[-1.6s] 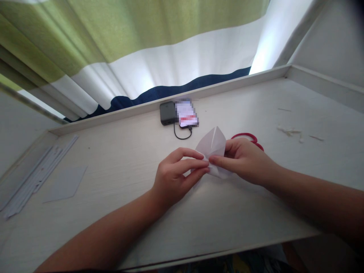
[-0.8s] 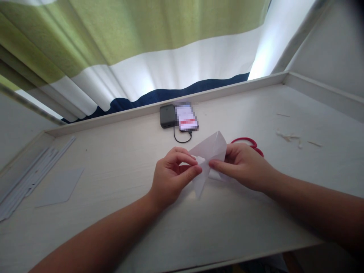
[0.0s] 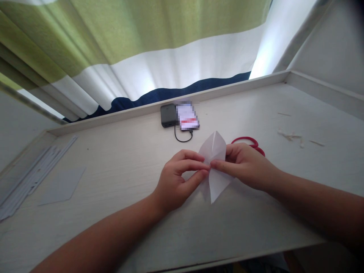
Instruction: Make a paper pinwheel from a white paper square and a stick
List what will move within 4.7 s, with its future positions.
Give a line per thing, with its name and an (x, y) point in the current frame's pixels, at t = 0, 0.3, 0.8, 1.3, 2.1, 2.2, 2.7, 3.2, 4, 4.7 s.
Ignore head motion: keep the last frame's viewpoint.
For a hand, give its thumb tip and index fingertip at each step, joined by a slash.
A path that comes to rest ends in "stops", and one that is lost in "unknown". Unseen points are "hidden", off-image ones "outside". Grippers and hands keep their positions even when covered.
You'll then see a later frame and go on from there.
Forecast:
white paper pinwheel: (213, 165) (212, 169) (212, 168) (207, 167) (206, 168) (206, 168) (196, 159) (196, 158) (199, 159) (199, 160)
left hand: (207, 174)/(211, 170) (208, 174)/(202, 172) (204, 171)/(189, 144) (209, 172)/(198, 152) (206, 170)/(197, 152) (207, 171)/(198, 153) (199, 162)/(195, 148) (200, 165)/(200, 152) (204, 169)/(202, 161) (207, 173)/(203, 164)
right hand: (210, 168)/(203, 163) (208, 174)/(201, 167) (210, 170)/(207, 169) (209, 173)/(200, 166) (211, 173)/(199, 167) (210, 172)/(200, 167) (212, 195)/(208, 188) (209, 171)/(213, 174) (210, 171)/(214, 177) (208, 167)/(216, 175)

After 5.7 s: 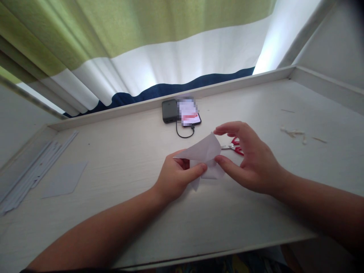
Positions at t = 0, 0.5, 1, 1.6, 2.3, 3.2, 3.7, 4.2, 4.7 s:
left hand: (209, 166)/(206, 159) (212, 170)/(210, 163) (211, 172)/(209, 163) (210, 168)/(206, 166) (207, 167)/(205, 163) (207, 166)/(203, 158) (211, 168)/(207, 160) (213, 171)/(207, 159) (211, 168)/(205, 155)
right hand: (218, 158)/(218, 132) (220, 154)/(214, 143) (220, 154)/(218, 149) (213, 165)/(212, 166) (216, 165)/(210, 164) (214, 166)/(213, 162) (210, 168)/(201, 162) (212, 166)/(206, 165) (209, 167)/(203, 165)

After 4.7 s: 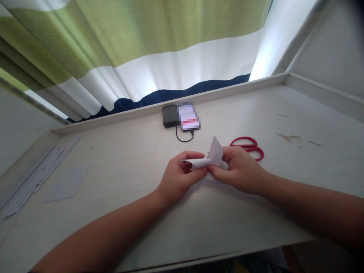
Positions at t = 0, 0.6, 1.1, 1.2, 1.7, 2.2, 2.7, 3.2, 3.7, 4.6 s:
white paper pinwheel: (209, 160) (197, 159) stops
left hand: (210, 171)/(204, 159) (195, 162)/(192, 153) (193, 159)/(189, 151) stops
right hand: (208, 171)/(202, 168) (216, 160)/(213, 163) (215, 161)/(216, 166) (216, 161)/(216, 165) (218, 157)/(221, 164) (218, 157)/(220, 164) (217, 158)/(221, 166) stops

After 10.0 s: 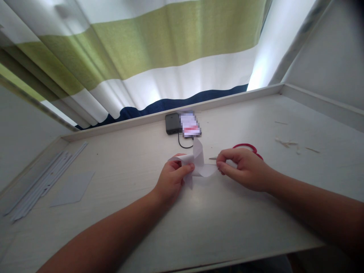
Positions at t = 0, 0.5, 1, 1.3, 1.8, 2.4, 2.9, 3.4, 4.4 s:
right hand: (217, 166)/(221, 173) (218, 166)/(221, 172) (217, 167)/(221, 173) (217, 165)/(220, 172) (243, 142)/(238, 140) (271, 133)/(273, 134) (260, 127)/(257, 129) (187, 116)/(181, 112) (202, 125)/(195, 120)

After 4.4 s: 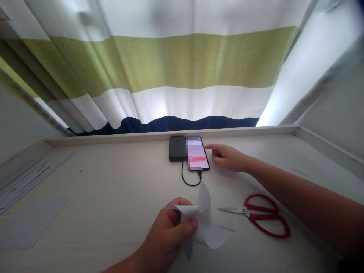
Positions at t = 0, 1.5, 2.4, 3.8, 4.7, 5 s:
white paper pinwheel: (201, 221) (208, 222) (208, 225) (209, 223) (220, 239) (221, 237)
cut cotton swab stick: hidden (284, 224) (220, 236) hidden hidden hidden
left hand: (198, 225)/(192, 220) (205, 228)/(202, 214) (212, 237)/(206, 225) (212, 237)/(206, 229) (222, 270)/(209, 229) (220, 267)/(209, 238)
right hand: (214, 159)/(204, 150) (279, 230)/(288, 232) (221, 241)/(217, 242) (220, 243)/(212, 241) unknown

